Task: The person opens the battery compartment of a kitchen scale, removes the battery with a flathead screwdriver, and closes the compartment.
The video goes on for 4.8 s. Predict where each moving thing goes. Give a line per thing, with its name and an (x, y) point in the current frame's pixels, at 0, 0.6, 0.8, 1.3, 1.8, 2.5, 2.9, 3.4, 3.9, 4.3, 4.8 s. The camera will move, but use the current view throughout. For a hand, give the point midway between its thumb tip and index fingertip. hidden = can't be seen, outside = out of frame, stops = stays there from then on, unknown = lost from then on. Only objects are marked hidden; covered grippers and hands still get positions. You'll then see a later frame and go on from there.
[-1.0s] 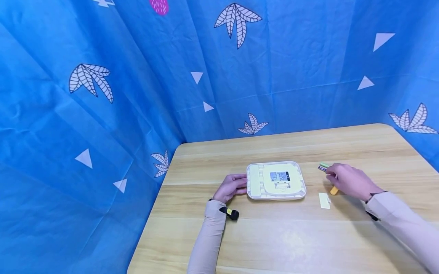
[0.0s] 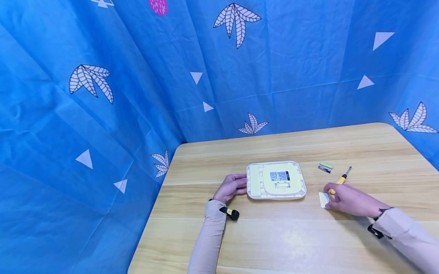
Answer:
small white battery cover: (324, 200) (324, 200) (325, 200) (322, 202) (321, 206) (319, 195) (312, 183) (297, 177) (285, 179) (281, 183) (278, 185)
yellow-handled screwdriver: (342, 180) (342, 180) (342, 180) (335, 176) (335, 172) stops
right hand: (322, 201) (324, 203) (324, 203) (321, 203) (320, 202) (318, 194) (310, 183) (297, 179) (287, 180) (283, 184) (280, 186)

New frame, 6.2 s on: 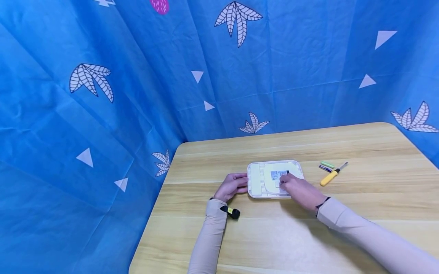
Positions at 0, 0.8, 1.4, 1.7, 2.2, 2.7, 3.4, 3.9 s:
white and yellow kitchen scale: (276, 180) (276, 180) (276, 180) (277, 180) (277, 180) (276, 178) (275, 168) (273, 165)
small white battery cover: (280, 187) (282, 187) (282, 187) (283, 187) (283, 187) (282, 186) (281, 178) (279, 174)
left hand: (247, 178) (247, 178) (247, 178) (247, 178) (247, 178) (245, 176) (245, 167) (244, 167)
right hand: (285, 189) (283, 184) (298, 172) (299, 173) (299, 176) (299, 173) (301, 165) (298, 167)

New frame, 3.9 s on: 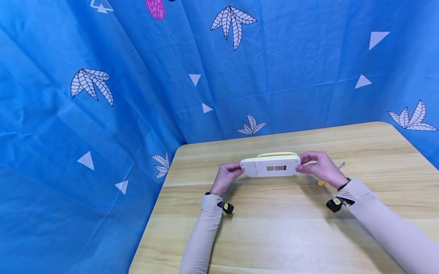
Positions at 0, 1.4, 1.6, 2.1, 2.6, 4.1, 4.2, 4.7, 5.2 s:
white and yellow kitchen scale: (270, 165) (272, 177) (272, 178) (272, 180) (272, 180) (273, 180) (272, 181) stops
left hand: (242, 168) (244, 176) (244, 177) (244, 177) (242, 173) (248, 169) (247, 170) (245, 175) (245, 184)
right hand: (295, 167) (296, 177) (296, 178) (294, 179) (299, 184) (294, 189) (294, 189) (296, 182) (295, 175)

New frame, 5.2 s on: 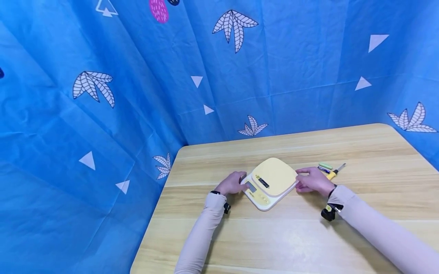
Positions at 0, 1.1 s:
left hand: (246, 185) (262, 193)
right hand: (295, 176) (289, 162)

